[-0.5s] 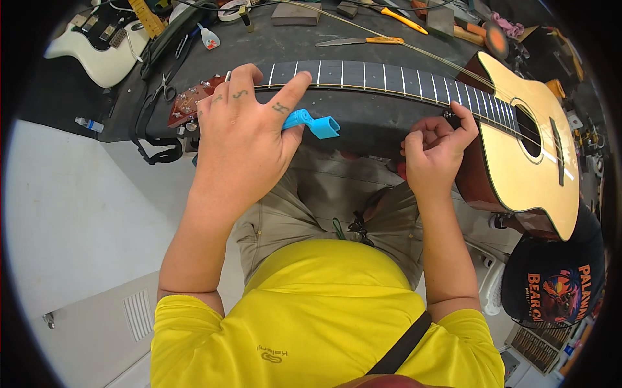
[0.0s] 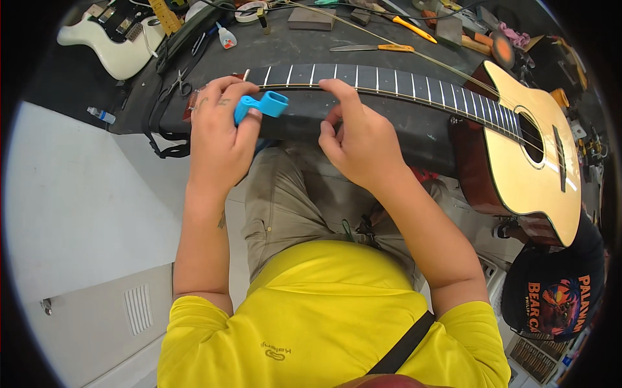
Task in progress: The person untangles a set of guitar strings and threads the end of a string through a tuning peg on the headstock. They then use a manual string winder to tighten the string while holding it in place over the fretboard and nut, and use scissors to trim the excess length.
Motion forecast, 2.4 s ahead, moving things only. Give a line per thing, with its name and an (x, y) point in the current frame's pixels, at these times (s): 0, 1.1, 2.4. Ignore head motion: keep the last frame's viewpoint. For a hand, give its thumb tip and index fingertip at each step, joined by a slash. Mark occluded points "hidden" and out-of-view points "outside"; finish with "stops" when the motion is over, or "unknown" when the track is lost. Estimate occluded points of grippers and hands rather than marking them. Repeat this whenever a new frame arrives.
right hand: (331, 126)/(329, 89) (329, 125)/(330, 86) (342, 117)/(346, 76)

